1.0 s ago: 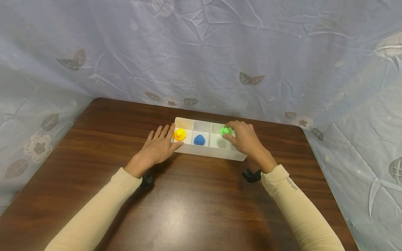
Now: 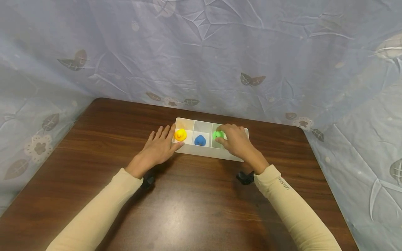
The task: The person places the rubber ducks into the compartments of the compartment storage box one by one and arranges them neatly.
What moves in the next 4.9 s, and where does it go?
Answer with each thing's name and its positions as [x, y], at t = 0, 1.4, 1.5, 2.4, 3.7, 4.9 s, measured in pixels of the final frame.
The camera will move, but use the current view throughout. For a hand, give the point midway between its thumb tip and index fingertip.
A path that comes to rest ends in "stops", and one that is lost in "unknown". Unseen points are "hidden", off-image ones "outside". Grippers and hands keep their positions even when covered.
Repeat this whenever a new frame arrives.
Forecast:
right hand: [215, 136] [218, 135] [218, 136] [232, 134] [268, 158] [276, 177]

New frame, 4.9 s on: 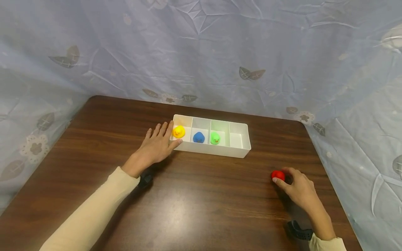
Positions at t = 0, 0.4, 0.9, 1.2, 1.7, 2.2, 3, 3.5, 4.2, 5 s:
red rubber duck: [278, 176] [279, 176] [281, 175] [283, 171] [283, 161] [277, 151] [270, 140] [262, 136] [253, 133] [240, 134]
right hand: [276, 173] [277, 173] [279, 172] [280, 169] [280, 159] [276, 150] [268, 140] [261, 136] [251, 133] [238, 134]

